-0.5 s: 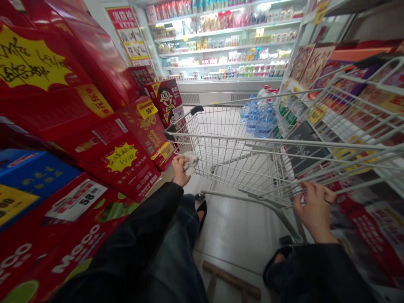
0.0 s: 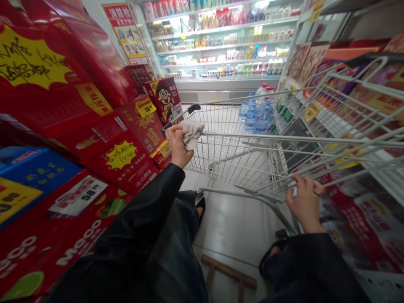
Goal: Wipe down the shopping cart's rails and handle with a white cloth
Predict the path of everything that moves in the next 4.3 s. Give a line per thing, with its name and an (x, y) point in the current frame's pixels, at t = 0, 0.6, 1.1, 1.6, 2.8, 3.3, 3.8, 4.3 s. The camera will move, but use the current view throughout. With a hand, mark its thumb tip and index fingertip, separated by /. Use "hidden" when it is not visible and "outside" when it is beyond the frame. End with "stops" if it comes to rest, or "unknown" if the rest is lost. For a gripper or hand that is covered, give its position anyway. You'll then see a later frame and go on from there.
white cloth: (192, 133) (216, 147) (227, 177) (241, 180) (316, 159) (321, 161) (265, 187) (332, 156)
left hand: (192, 144)/(187, 136) (213, 152)/(213, 142) (227, 180)/(230, 171) (238, 181)/(246, 174) (298, 165)/(317, 153) (304, 166)/(327, 156) (260, 185)/(271, 182) (314, 162)/(333, 150)
right hand: (291, 187)/(291, 177) (294, 189)/(292, 177) (294, 189)/(292, 178) (295, 189)/(293, 177) (304, 191)/(294, 177) (290, 184)/(288, 176) (296, 182)/(292, 171) (299, 184)/(292, 173)

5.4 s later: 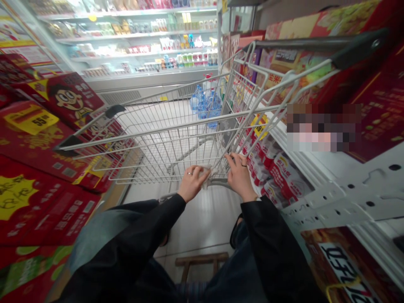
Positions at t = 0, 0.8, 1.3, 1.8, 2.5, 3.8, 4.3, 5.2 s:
white cloth: (206, 176) (206, 171) (175, 175) (106, 133) (112, 136) (90, 171) (171, 182) (132, 186)
metal wire shopping cart: (186, 139) (183, 139) (183, 139) (176, 141) (157, 141) (155, 140) (164, 136) (176, 136)
left hand: (201, 176)/(211, 169) (198, 174)/(209, 165) (166, 181)/(174, 171) (98, 137)/(104, 134) (108, 143)/(110, 139) (99, 179)/(86, 165) (166, 193)/(159, 177) (137, 187)/(124, 182)
right hand: (232, 171)/(224, 156) (232, 170)/(224, 157) (230, 168)/(224, 157) (209, 165)/(216, 156) (209, 154)/(215, 140) (185, 188)/(196, 176) (208, 162)/(209, 174) (220, 164)/(231, 175)

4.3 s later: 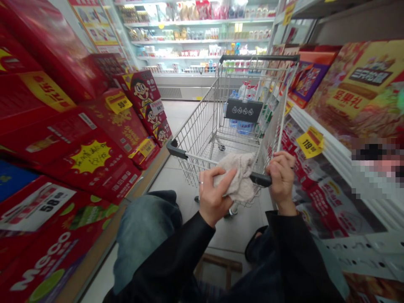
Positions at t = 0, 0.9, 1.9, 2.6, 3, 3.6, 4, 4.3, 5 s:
white cloth: (238, 176) (199, 170) (269, 202) (260, 197) (250, 212) (247, 212) (256, 202) (245, 206) (244, 201)
metal wire shopping cart: (234, 135) (241, 136) hidden (245, 139) stops
left hand: (228, 184)/(232, 169) (202, 172)/(194, 165) (266, 208)/(267, 197) (254, 204)/(261, 199) (246, 211)/(254, 208) (246, 212)/(254, 207) (247, 203)/(255, 198) (240, 208)/(249, 205) (241, 206)/(246, 198)
right hand: (275, 167)/(269, 178) (283, 172)/(292, 185) unknown

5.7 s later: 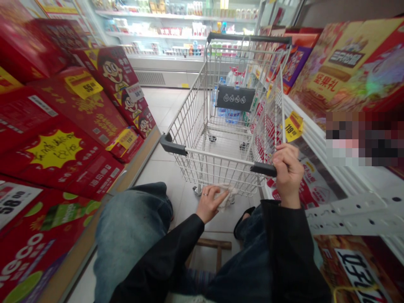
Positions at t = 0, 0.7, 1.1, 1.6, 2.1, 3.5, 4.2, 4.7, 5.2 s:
white cloth: (223, 196) (229, 197) (237, 184) (223, 190) (218, 191) (199, 172) (192, 179) (188, 177) (174, 168)
left hand: (221, 200)/(228, 192) (222, 202)/(231, 193) (235, 187)/(242, 177) (222, 191)/(230, 186) (221, 193)/(222, 188) (207, 180)/(206, 173) (196, 180)/(194, 174) (193, 179)/(189, 172) (180, 170)/(174, 163)
right hand: (275, 158)/(273, 167) (244, 159)/(252, 172) (258, 162)/(265, 176) (254, 160)/(259, 173) (253, 160)/(259, 173) (255, 160)/(261, 174) (257, 161)/(264, 175) stops

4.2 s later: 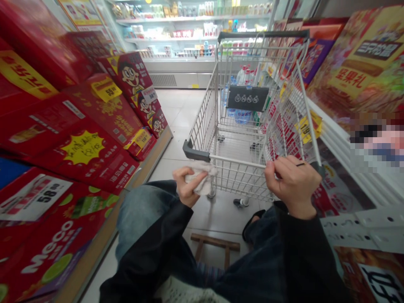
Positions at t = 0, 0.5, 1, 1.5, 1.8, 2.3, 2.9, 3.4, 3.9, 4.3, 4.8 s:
white cloth: (203, 179) (199, 177) (185, 168) (186, 173) (192, 184) (188, 170) (193, 181) (217, 188) (223, 180) (232, 174) (237, 190)
left hand: (206, 180)/(205, 175) (203, 179)/(200, 172) (191, 170)/(186, 164) (190, 173)/(185, 166) (196, 180)/(191, 174) (195, 168)/(192, 168) (198, 180)/(193, 177) (220, 191)/(218, 181) (227, 185)/(229, 177) (233, 182)/(238, 174) (236, 192)/(240, 184)
right hand: (269, 163)/(277, 178) (269, 163)/(275, 178) (270, 165)/(277, 179) (271, 165)/(279, 179) (272, 165)/(280, 180) (281, 166)/(289, 182) (277, 162)/(287, 181) (273, 162)/(281, 180) (269, 163)/(277, 179) (269, 166)/(269, 174) (280, 163)/(284, 174)

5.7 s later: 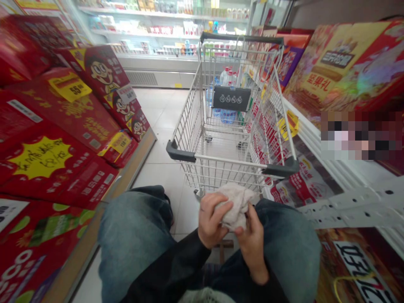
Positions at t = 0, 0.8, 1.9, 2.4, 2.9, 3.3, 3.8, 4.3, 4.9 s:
white cloth: (235, 205) (242, 189) (234, 190) (240, 189) (238, 190) (241, 191) (239, 192) (239, 192) (248, 190)
metal wire shopping cart: (228, 127) (223, 120) stops
left hand: (230, 219)/(231, 205) (206, 161)/(206, 153) (205, 161)/(206, 154) (202, 161)/(208, 155) stops
right hand: (231, 222)/(243, 199) (239, 193)/(247, 181) (231, 191)/(235, 184) (240, 193)/(240, 185) (239, 195)/(238, 186) (241, 195)/(240, 185) (241, 194)/(241, 185) (240, 194)/(242, 186) (245, 192)/(250, 185)

